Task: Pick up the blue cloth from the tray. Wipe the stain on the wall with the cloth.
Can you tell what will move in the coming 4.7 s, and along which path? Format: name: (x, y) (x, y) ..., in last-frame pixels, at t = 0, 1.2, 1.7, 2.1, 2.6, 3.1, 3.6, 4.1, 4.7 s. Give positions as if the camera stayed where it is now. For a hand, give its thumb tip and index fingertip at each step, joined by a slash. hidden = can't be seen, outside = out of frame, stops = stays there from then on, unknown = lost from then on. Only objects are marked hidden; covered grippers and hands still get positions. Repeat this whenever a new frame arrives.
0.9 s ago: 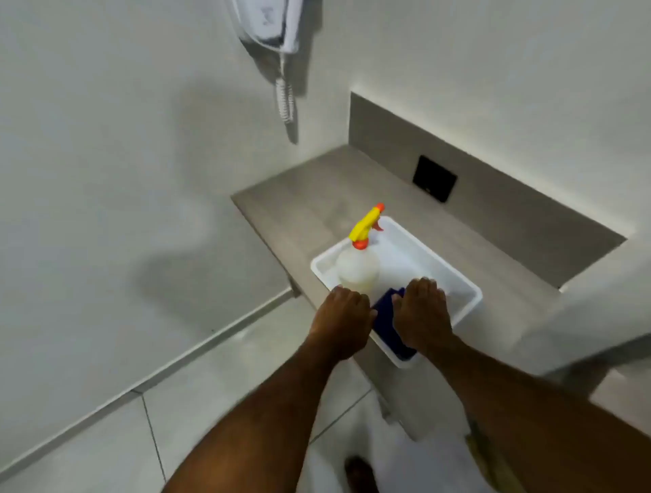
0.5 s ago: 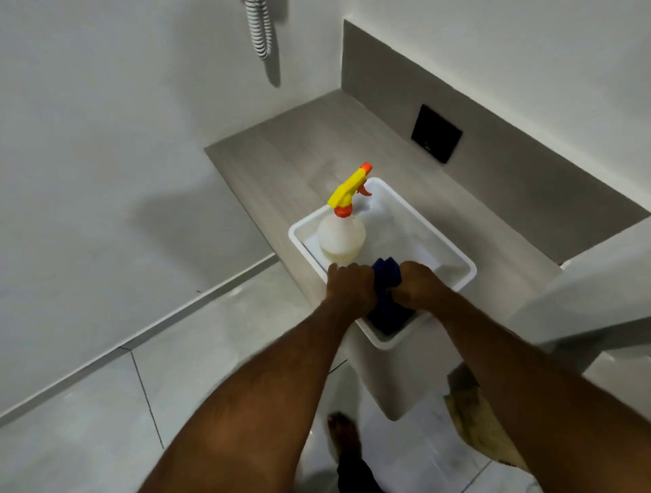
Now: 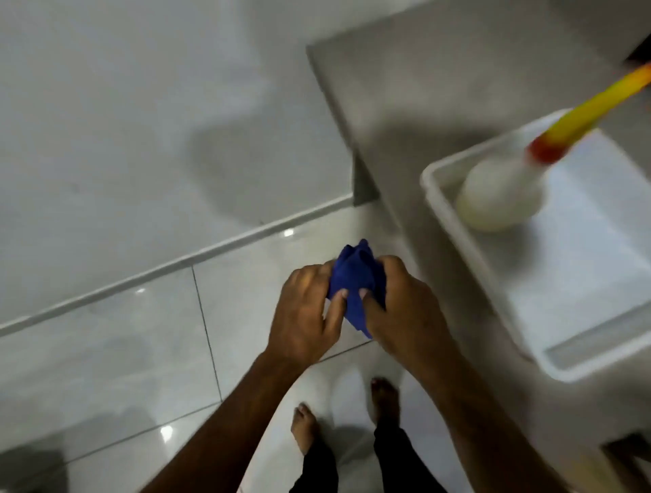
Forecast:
blue cloth: (357, 285) (329, 352) (319, 355) (315, 316) (314, 303) (338, 325) (349, 340) (323, 320) (312, 301)
left hand: (340, 288)/(336, 263) (298, 352)/(286, 339) (295, 344)/(283, 332) (298, 328)/(289, 316) (298, 329)/(289, 315) (305, 328)/(290, 316) (306, 330)/(289, 316) (289, 328)/(283, 316) (283, 332)/(274, 319)
right hand: (358, 286)/(367, 265) (318, 367)/(313, 352) (312, 368)/(303, 356) (304, 325)/(303, 312) (302, 310)/(303, 297) (327, 335)/(325, 319) (346, 353)/(336, 342) (310, 326)/(311, 312) (303, 310)/(302, 295)

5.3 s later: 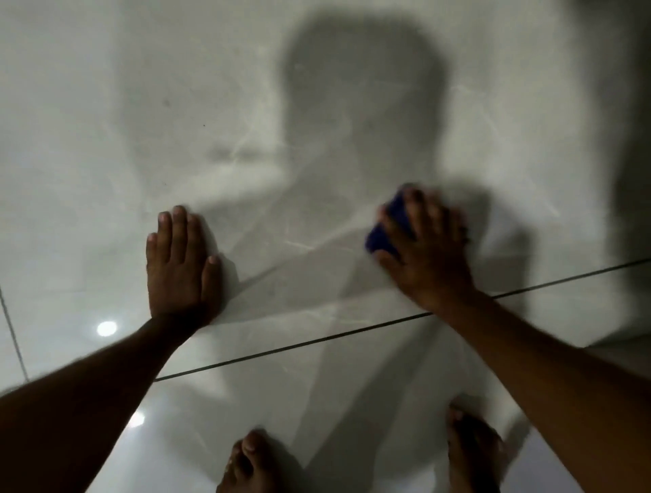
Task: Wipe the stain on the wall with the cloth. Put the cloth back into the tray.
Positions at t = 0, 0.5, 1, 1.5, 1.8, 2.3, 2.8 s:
blue cloth: (412, 231) (324, 324) hidden hidden hidden hidden hidden
left hand: (211, 255)/(187, 216) (234, 298)/(210, 275) unknown
right hand: (379, 253)/(385, 213) (320, 329)/(356, 276) unknown

